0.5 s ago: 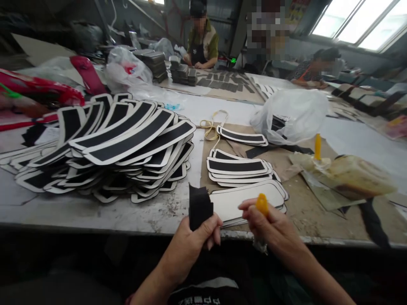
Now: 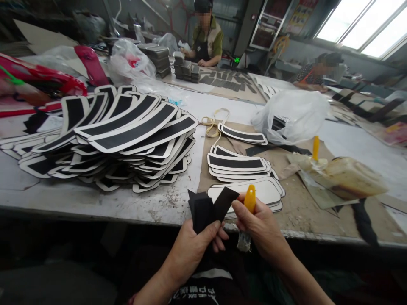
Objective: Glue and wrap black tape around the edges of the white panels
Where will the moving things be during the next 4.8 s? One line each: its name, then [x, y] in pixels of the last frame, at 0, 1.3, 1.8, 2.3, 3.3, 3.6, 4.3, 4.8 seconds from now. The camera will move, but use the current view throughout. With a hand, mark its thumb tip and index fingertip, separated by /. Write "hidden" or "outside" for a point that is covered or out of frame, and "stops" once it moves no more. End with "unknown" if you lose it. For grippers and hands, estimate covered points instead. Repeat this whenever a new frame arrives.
yellow-handled glue brush: [248, 215] [228, 190] [257, 194] [274, 186] [297, 186] [301, 192] [304, 210] [296, 206]
bundle of black tape strips: [202, 213] [193, 191] [194, 189] [193, 189] [194, 187] [192, 189] [187, 194] [186, 187]
white rounded panel: [245, 194] [245, 194] [245, 194] [245, 194] [244, 194] [242, 198] [245, 203] [240, 199]
black tape strip: [224, 204] [235, 208] [239, 206] [234, 204] [234, 201] [236, 201] [243, 205] [238, 200]
left hand: [225, 219]/[226, 229] [213, 199]/[211, 202] [214, 195]/[208, 205] [214, 197]/[205, 208] [216, 195]/[206, 204] [214, 195]/[204, 203] [206, 198]/[204, 198] [207, 190]/[201, 185]
right hand: [231, 202]/[233, 205] [222, 194]/[227, 198] [249, 199]/[256, 202] [266, 187]/[271, 190] [286, 182]/[290, 188] [285, 184]/[288, 196] [289, 193]/[292, 203] [280, 190]/[283, 201]

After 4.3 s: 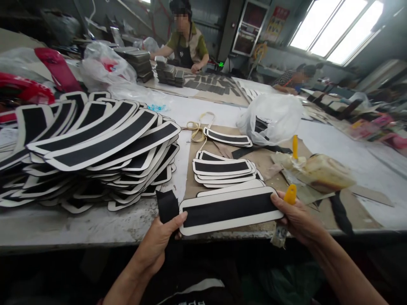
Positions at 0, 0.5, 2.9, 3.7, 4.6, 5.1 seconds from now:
yellow-handled glue brush: [286, 212] [278, 207] [354, 230] [259, 205] [260, 215] [224, 224]
bundle of black tape strips: [168, 208] [167, 200] [200, 215] [177, 207] [176, 208] [171, 221]
white rounded panel: [230, 210] [226, 204] [218, 167] stops
black tape strip: [230, 210] [225, 205] [218, 167] stops
left hand: [189, 210]/[188, 209] [190, 201]/[185, 195] [218, 231]/[202, 232] [198, 217]/[192, 229] [198, 216]/[191, 235] [188, 223]/[193, 240]
right hand: [271, 195]/[275, 205] [263, 193]/[267, 203] [356, 213]/[337, 222] [255, 200]/[256, 202] [255, 216]/[249, 213] [205, 216]/[208, 223]

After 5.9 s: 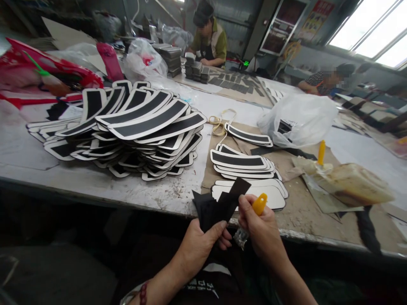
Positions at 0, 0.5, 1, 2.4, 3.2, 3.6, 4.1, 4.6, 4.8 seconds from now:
yellow-handled glue brush: [252, 219] [267, 196] [232, 188] [279, 192] [274, 191] [290, 189] [298, 195] [294, 197] [303, 207]
bundle of black tape strips: [207, 212] [188, 195] [196, 186] [200, 184] [200, 184] [201, 184] [196, 185] stops
black tape strip: [230, 200] [254, 210] [240, 203] [244, 197] [240, 198] [245, 195] stops
left hand: [230, 220]/[230, 236] [210, 201]/[204, 209] [216, 193]/[212, 197] [220, 193]/[210, 204] [221, 194]/[212, 202] [222, 193]/[211, 204] [218, 194]/[211, 195] [214, 193]/[209, 198] [215, 191]/[208, 192]
right hand: [240, 198]/[241, 207] [250, 196]/[258, 206] [225, 191]/[232, 197] [271, 191]/[274, 195] [265, 192]/[269, 193] [282, 188]/[286, 192] [285, 190]/[286, 198] [278, 189]/[283, 194] [281, 190]/[292, 202]

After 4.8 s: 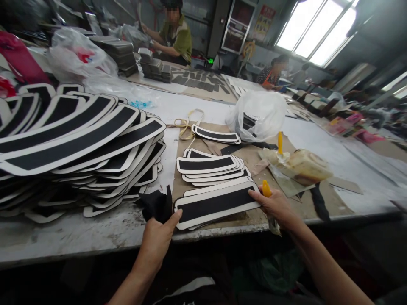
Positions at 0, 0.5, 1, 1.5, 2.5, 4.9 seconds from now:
yellow-handled glue brush: [270, 203] [277, 204] [270, 208] [270, 209] [272, 211] [290, 142]
bundle of black tape strips: [157, 207] [148, 205] [144, 207] [144, 209] [147, 208] hidden
white rounded panel: [217, 203] [224, 200] [216, 204] [214, 206] [217, 208] [207, 159]
black tape strip: [217, 203] [226, 200] [218, 203] [215, 205] [217, 207] [207, 159]
left hand: [182, 208]/[178, 209] [173, 206]/[170, 204] [170, 209]/[167, 203] [170, 210]/[165, 205] [172, 211]/[167, 199] unknown
right hand: [249, 191]/[260, 200] [257, 190]/[265, 197] [249, 195]/[260, 204] [250, 196]/[256, 204] [257, 195]/[260, 202] [288, 139]/[288, 142]

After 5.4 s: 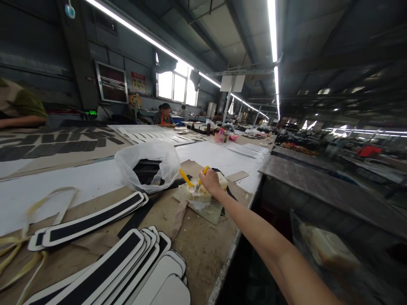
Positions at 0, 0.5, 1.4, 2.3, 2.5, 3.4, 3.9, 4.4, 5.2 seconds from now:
yellow-handled glue brush: [202, 177] [201, 224] outside outside outside hidden outside outside outside
right hand: [202, 172]/[202, 174] [195, 214]/[198, 218] outside outside outside unknown

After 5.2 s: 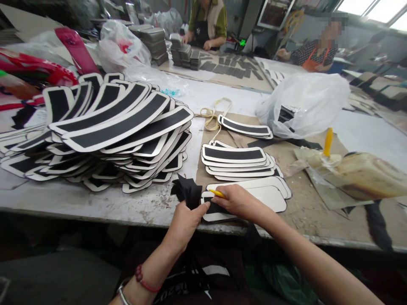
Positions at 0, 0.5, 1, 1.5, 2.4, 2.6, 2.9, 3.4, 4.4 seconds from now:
yellow-handled glue brush: [220, 195] [280, 202] [285, 196] [288, 196] [308, 193] [312, 198] [310, 224] [304, 233] [298, 225]
bundle of black tape strips: [188, 191] [189, 190] [189, 190] [191, 190] [191, 190] [190, 190] [184, 195] [183, 193] [180, 191]
white rounded panel: [245, 203] [245, 203] [245, 203] [245, 203] [243, 203] [245, 203] [247, 209] [235, 210] [238, 207]
black tape strip: [235, 215] [247, 209] [238, 203] [236, 203] [240, 203] [242, 203] [247, 209] [237, 210] [239, 206]
left hand: [210, 201]/[207, 201] [211, 202]/[202, 208] stops
right hand: [214, 199]/[220, 203] [265, 204]/[273, 211] [276, 193]/[276, 194] [275, 194]/[273, 194] [295, 185]/[295, 192] [297, 189]/[297, 200] [288, 198]/[298, 214] [291, 204]/[293, 219] [282, 202]/[281, 202]

